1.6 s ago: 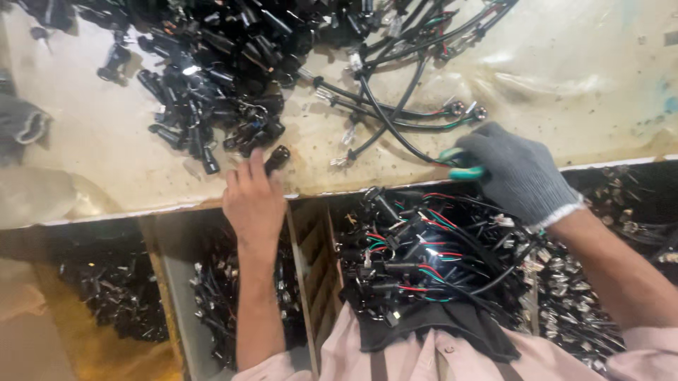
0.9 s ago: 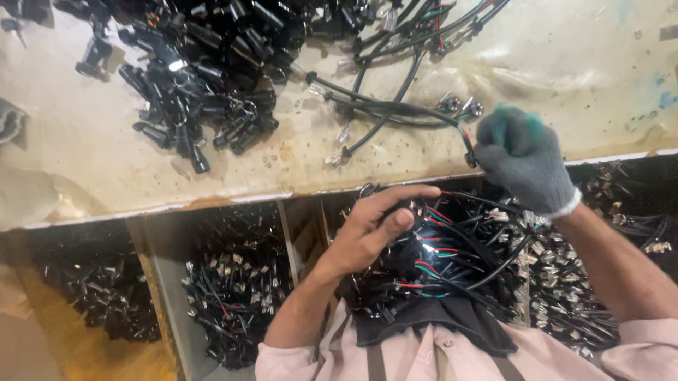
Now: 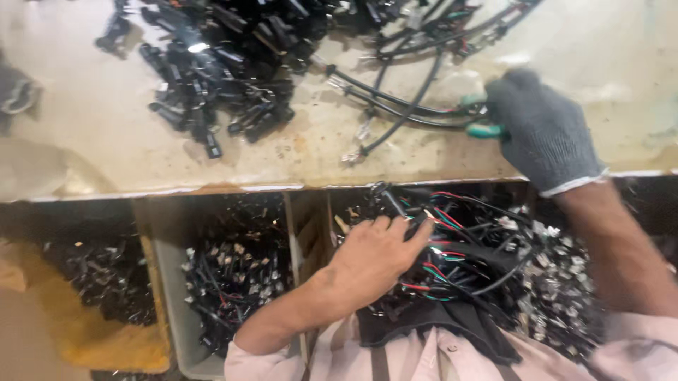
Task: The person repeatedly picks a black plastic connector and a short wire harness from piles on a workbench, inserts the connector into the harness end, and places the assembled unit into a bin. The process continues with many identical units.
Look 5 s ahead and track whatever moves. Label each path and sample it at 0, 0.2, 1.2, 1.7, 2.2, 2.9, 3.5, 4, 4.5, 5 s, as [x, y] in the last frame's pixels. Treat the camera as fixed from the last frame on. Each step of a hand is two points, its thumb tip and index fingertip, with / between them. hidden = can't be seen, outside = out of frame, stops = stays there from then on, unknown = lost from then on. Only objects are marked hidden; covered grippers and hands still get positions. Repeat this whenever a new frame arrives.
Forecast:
teal-handled pliers: [489, 119] [494, 138] [477, 189] [549, 118] [462, 168] [470, 200] [487, 55] [446, 134] [475, 156] [431, 252]
short black wire harness: [408, 115] [410, 117] [378, 142] [420, 179] hidden hidden hidden hidden hidden hidden
short black wire harness: [394, 102] [394, 102] [394, 102] [394, 102] [399, 106] [398, 122] hidden hidden hidden hidden
short black wire harness: hidden hidden hidden hidden hidden hidden hidden [405, 89] [426, 110] [399, 131]
short black wire harness: hidden hidden hidden hidden hidden hidden hidden [385, 90] [443, 137] [443, 137]
short black wire harness: hidden hidden hidden hidden hidden hidden hidden [380, 82] [379, 101] [379, 101]
black plastic connector: hidden hidden [407, 206] [438, 219] hidden hidden hidden hidden hidden hidden
black plastic connector: hidden hidden [270, 131] [270, 131] [274, 137] [413, 197] [419, 188] hidden hidden hidden
black plastic connector: hidden hidden [278, 112] [278, 112] [278, 112] [278, 112] [278, 112] [277, 118] [311, 152] [403, 197]
left hand: [409, 260]/[438, 224] [365, 210]/[372, 191] [425, 218]/[420, 189] [437, 251]/[455, 206] [276, 140]/[268, 119] [427, 196]/[427, 178] [409, 235]/[438, 196] [284, 136]/[283, 104] [334, 173]/[313, 141] [419, 207]/[428, 173]
right hand: [501, 125]/[489, 114] [503, 142]/[491, 131] [449, 193]/[445, 194] [496, 129]/[501, 122] [477, 142]/[472, 144] [449, 200]/[448, 191] [491, 50]/[487, 42] [446, 117]/[456, 107] [484, 162]/[487, 143] [444, 217]/[445, 214]

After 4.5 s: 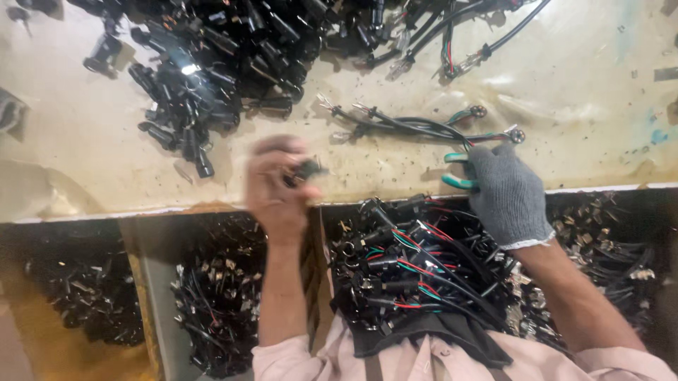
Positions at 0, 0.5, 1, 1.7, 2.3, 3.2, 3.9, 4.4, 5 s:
teal-handled pliers: [464, 170] [421, 266] [557, 210] [476, 166] [462, 190] [485, 203] [482, 130] [456, 148] [474, 172]
short black wire harness: [415, 126] [390, 148] [379, 169] hidden hidden hidden hidden hidden hidden
short black wire harness: [408, 131] [408, 131] [408, 131] [411, 156] [411, 143] [403, 141] [470, 218] [489, 316] [473, 317]
short black wire harness: [392, 127] [392, 127] [392, 127] [392, 127] [392, 127] [392, 127] [392, 127] [404, 113] [437, 122]
black plastic connector: [304, 170] [395, 212] [395, 226] [411, 203] hidden hidden hidden hidden hidden
black plastic connector: hidden hidden hidden [256, 100] [354, 163] [418, 218] [424, 214] hidden hidden
left hand: [327, 191]/[306, 160] [411, 223]/[419, 189] [417, 240]/[418, 205] [272, 114]/[278, 87] [342, 169]/[357, 147] [423, 230]/[423, 198] [470, 255]/[488, 190] [363, 275]/[381, 265] [376, 171]/[386, 155]
right hand: [473, 176]/[475, 158] [435, 231]/[437, 229] [450, 221]/[465, 222] [491, 180]/[492, 159] [469, 191]/[471, 168] [444, 202]/[447, 200] [455, 138]/[456, 128] [454, 163]/[461, 146] [482, 173]/[494, 162]

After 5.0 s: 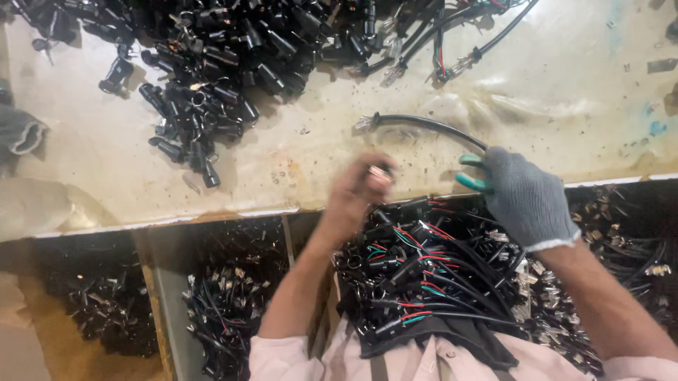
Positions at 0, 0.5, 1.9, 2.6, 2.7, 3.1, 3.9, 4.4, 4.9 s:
teal-handled pliers: [476, 174] [491, 196] [455, 74] stops
short black wire harness: [432, 125] [398, 144] hidden hidden hidden hidden hidden hidden hidden
black plastic connector: [378, 175] [418, 212] hidden hidden hidden hidden hidden hidden hidden
bundle of assembled wire harnesses: [429, 270] [429, 270] [434, 272] [429, 275] [434, 273] [458, 268] [448, 242] [469, 239] [432, 289]
left hand: [376, 175]/[385, 159] [430, 215]/[432, 196] [439, 318]/[469, 260] [430, 305]/[471, 240] [426, 295]/[468, 227] [419, 257]/[442, 211] [433, 251]/[455, 195] [415, 237]/[444, 172] [391, 311]/[413, 252]
right hand: [482, 173]/[493, 161] [445, 224]/[447, 213] [458, 154]/[467, 153] [465, 225]/[459, 212] [471, 242]/[461, 227] [496, 322]/[506, 272] [443, 290]/[465, 263] [431, 254]/[451, 220] [394, 283]/[395, 242]

